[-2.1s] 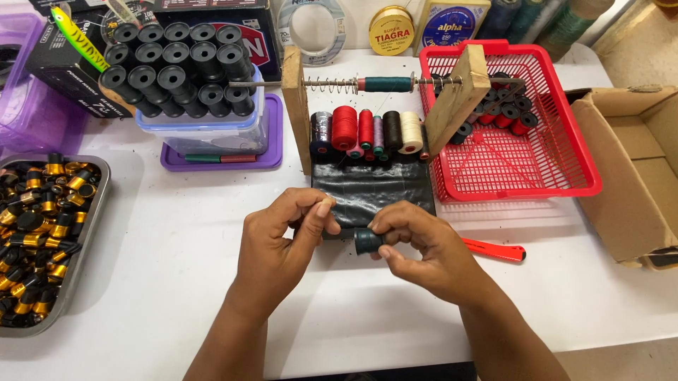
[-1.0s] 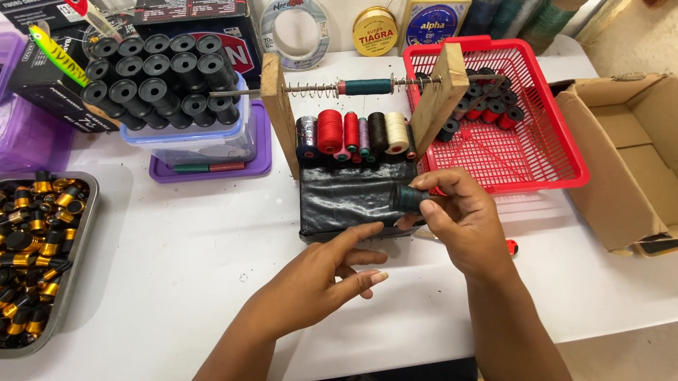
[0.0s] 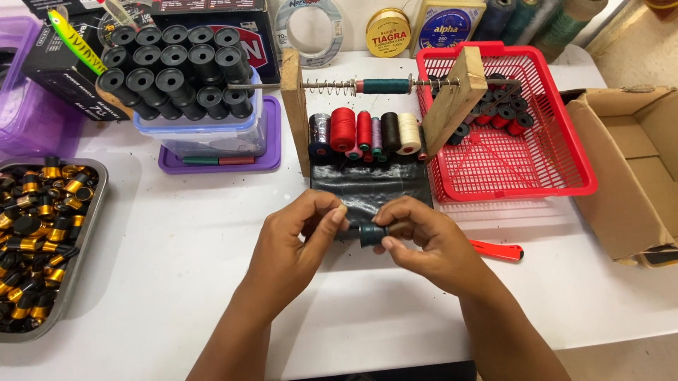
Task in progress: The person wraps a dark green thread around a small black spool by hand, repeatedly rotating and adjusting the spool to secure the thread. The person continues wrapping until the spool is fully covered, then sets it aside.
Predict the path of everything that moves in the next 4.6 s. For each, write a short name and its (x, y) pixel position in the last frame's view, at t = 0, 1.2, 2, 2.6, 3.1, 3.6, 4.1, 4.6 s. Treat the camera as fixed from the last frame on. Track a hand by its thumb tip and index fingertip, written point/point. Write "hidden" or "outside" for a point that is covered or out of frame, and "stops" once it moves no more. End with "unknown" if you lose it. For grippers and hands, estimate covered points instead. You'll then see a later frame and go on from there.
small black spool wrapped with dark green thread: (372, 234) (413, 200) (368, 248) (422, 234) (415, 199) (418, 202) (433, 192) (384, 218)
left hand: (340, 210)/(346, 218) (380, 280)/(387, 244) (339, 208)/(346, 215) (374, 248)/(377, 211) (386, 296)/(392, 237) (365, 247)/(363, 261) (365, 250)/(370, 258) (364, 249)/(367, 246)
right hand: (384, 244)/(379, 226) (425, 206)/(425, 191) (379, 258)/(375, 239) (442, 245)/(438, 222) (428, 205)/(428, 191) (437, 198)/(427, 191) (452, 186)/(446, 182) (395, 220)/(392, 208)

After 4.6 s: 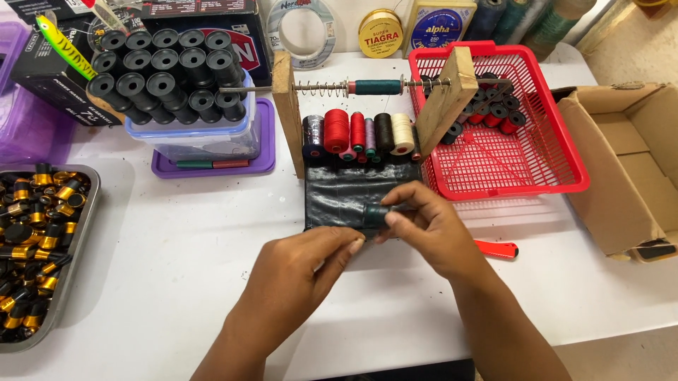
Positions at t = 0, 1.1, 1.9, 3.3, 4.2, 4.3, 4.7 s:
small black spool wrapped with dark green thread: (377, 216) (415, 221) (385, 208) (424, 215) (375, 237) (374, 242) (379, 248)
left hand: (356, 247)/(360, 244) (358, 231)/(366, 201) (357, 262)/(354, 270) (380, 268)/(388, 245) (346, 226)/(342, 241) (341, 218)/(348, 227) (351, 214)/(356, 223)
right hand: (388, 218)/(385, 206) (436, 229)/(431, 208) (398, 214)/(398, 200) (442, 224)/(444, 205) (388, 246)/(384, 231) (388, 253)/(383, 231) (390, 261)/(386, 240)

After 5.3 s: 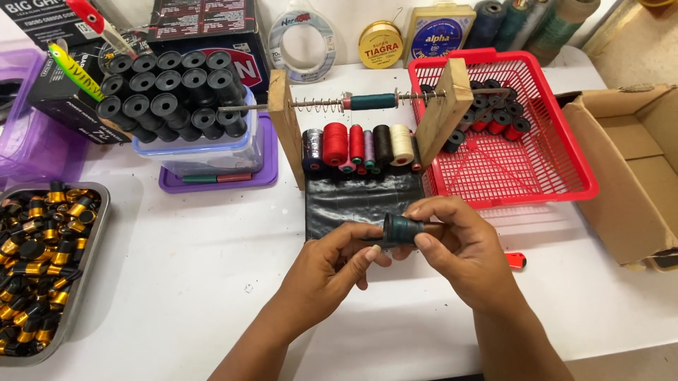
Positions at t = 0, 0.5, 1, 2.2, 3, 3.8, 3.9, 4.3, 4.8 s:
left hand: (375, 255)/(384, 236) (373, 242)/(379, 224) (374, 234)/(382, 222) (380, 241)/(388, 233) (383, 244)/(384, 235) (382, 241)/(383, 237) (381, 242)/(381, 233) (381, 251)/(382, 227) (378, 240)/(376, 255)
right hand: (419, 239)/(417, 220) (409, 231)/(397, 215) (384, 246)/(384, 211) (385, 250)/(383, 224) (389, 253)/(383, 224) (400, 248)/(390, 230) (398, 249)/(387, 222) (392, 254)/(386, 223) (402, 244)/(394, 208)

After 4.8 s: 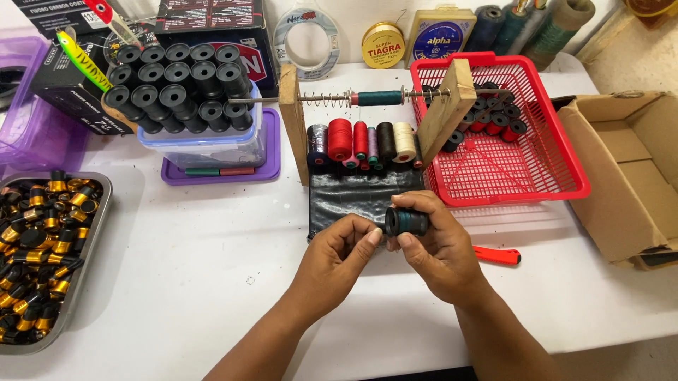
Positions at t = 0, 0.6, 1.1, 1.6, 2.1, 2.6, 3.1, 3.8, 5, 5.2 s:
small black spool wrapped with dark green thread: (406, 221) (423, 202) (410, 209) (403, 213) (409, 218) (407, 221) (379, 227) (391, 216) (384, 215) (383, 222)
left hand: (378, 235)/(376, 249) (379, 237)/(374, 249) (385, 248)/(382, 252) (380, 243)/(385, 242) (387, 251)/(393, 252) (383, 250)/(388, 253) (352, 225)/(360, 225) (372, 239)/(377, 198) (370, 229)/(374, 200) (369, 230)/(374, 204)
right hand: (402, 238)/(395, 204) (422, 215)/(417, 184) (406, 221)/(402, 194) (391, 223)/(390, 197) (407, 224)/(401, 206) (408, 230)/(402, 211) (380, 243)/(381, 215) (405, 220)/(393, 204) (383, 234)/(382, 204) (383, 240)/(377, 210)

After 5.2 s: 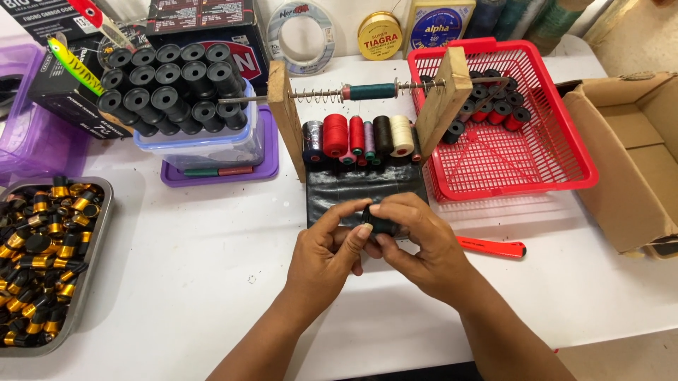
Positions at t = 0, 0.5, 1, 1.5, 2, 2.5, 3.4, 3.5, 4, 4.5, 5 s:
left hand: (366, 228)/(371, 202) (367, 230)/(372, 206) (364, 227)/(372, 204) (356, 226)/(373, 223) (362, 227)/(368, 214) (366, 234)/(372, 203) (365, 239)/(366, 212) (365, 241)/(367, 209) (367, 245)/(369, 209) (364, 246)/(367, 211) (363, 252)/(364, 200)
right hand: (381, 238)/(374, 207) (390, 240)/(382, 209) (388, 235)/(387, 200) (385, 239)/(382, 211) (380, 238)/(379, 205) (387, 234)/(374, 212) (375, 235)/(371, 215) (383, 240)/(379, 209) (382, 241)/(370, 219) (382, 240)/(371, 218) (383, 242)/(371, 213)

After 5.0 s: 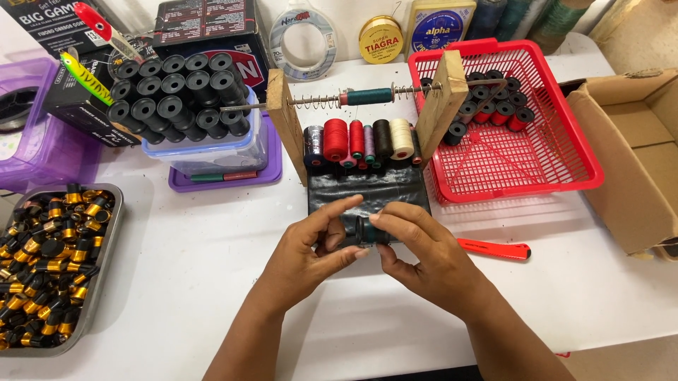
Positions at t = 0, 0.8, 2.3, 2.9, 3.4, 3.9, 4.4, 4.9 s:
small black spool wrapped with dark green thread: (370, 230) (371, 231) (366, 232) (382, 273) (427, 198) (377, 218) (368, 246) (382, 258)
left hand: (361, 254)/(362, 203) (361, 248)/(363, 211) (341, 237)/(345, 236) (347, 231)/(343, 224) (374, 267)/(377, 259) (347, 245)/(350, 241) (332, 217)/(337, 214) (338, 215)/(339, 215)
right hand: (381, 244)/(368, 216) (382, 245)/(374, 220) (384, 239)/(374, 224) (396, 272)/(380, 257) (443, 195)/(432, 184) (391, 229)/(384, 210) (383, 254)/(369, 236) (397, 263)/(386, 246)

